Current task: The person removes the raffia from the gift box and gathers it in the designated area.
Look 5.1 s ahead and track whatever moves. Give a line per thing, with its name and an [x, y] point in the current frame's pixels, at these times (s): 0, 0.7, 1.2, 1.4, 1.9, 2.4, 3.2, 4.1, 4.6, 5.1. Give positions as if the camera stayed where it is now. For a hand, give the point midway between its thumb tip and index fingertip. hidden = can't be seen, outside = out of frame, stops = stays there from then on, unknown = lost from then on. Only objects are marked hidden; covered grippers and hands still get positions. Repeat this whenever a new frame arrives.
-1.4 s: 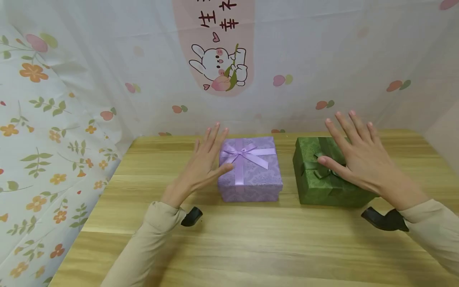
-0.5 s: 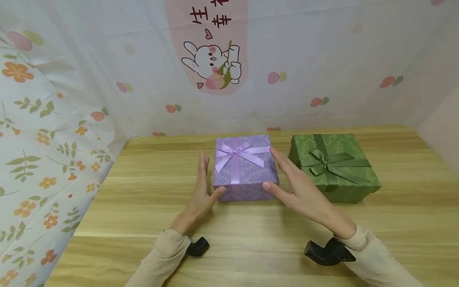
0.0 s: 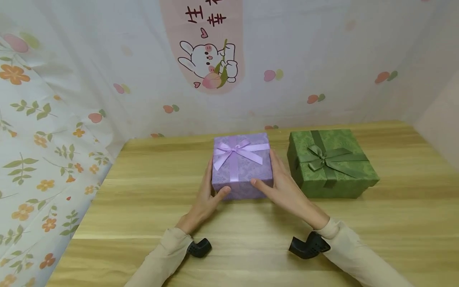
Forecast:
purple gift box lid with ribbon bow: [242, 160] [243, 160] [242, 160] [243, 160] [243, 159] [243, 159] [242, 158] [242, 158] [237, 162] [237, 169]
left hand: [223, 171] [223, 174] [224, 174] [224, 175] [222, 175] [223, 176] [221, 176] [219, 177] [209, 183] [204, 188]
right hand: [264, 163] [266, 168] [267, 172] [268, 172] [268, 173] [268, 173] [269, 173] [270, 175] [272, 187] [272, 187]

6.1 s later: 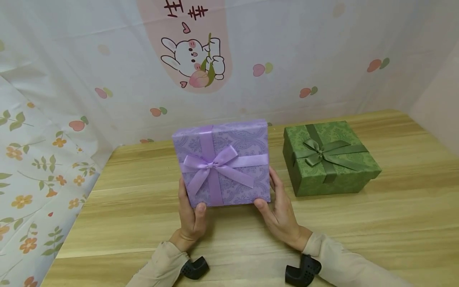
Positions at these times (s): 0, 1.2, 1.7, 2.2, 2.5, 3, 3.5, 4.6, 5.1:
purple gift box lid with ribbon bow: [224, 165] [227, 164] [227, 164] [227, 168] [232, 184] [231, 193] [235, 196] [234, 193] [236, 202]

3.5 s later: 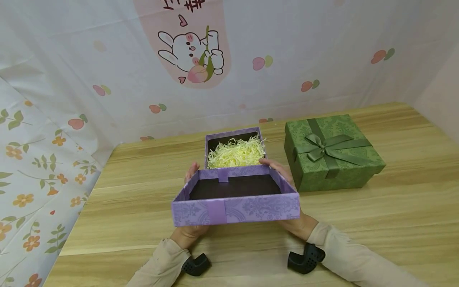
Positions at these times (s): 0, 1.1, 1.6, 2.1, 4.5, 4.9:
purple gift box lid with ribbon bow: [235, 194] [234, 191] [237, 200] [238, 200] [232, 180] [212, 187]
right hand: [271, 178] [271, 176] [271, 176] [275, 173] [287, 171] [276, 176]

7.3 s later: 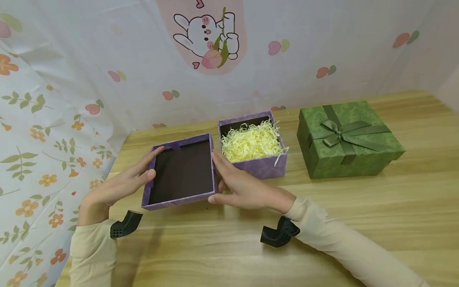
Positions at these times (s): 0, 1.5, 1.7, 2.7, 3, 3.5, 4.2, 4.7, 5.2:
purple gift box lid with ribbon bow: [181, 172] [183, 173] [184, 173] [188, 174] [190, 178] [190, 184] stops
right hand: [212, 175] [212, 182] [212, 182] [214, 183] [216, 188] [214, 193] [219, 169] [251, 130] [260, 131]

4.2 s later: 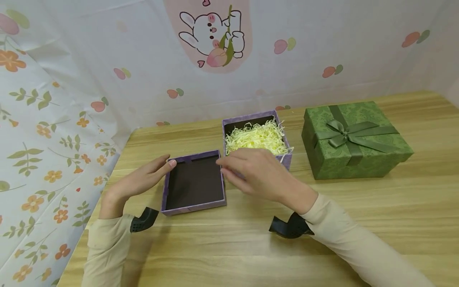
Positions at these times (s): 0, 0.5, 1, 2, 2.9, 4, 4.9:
right hand: [223, 168] [256, 129] [265, 130] [264, 134] [262, 134] [262, 135] [265, 131]

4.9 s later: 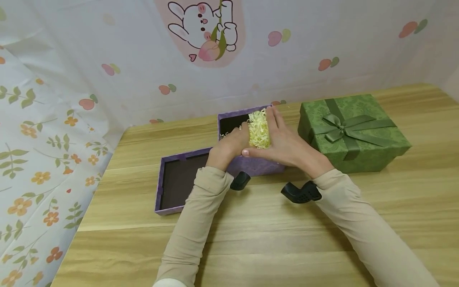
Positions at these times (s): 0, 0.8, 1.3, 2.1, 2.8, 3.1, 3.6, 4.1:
bunch of pale yellow raffia: [258, 130] [260, 124] [257, 118] [255, 113] [253, 110] [253, 109] stops
left hand: [253, 134] [253, 128] [247, 119] [241, 114] [241, 113] [240, 111] [237, 109] [237, 109]

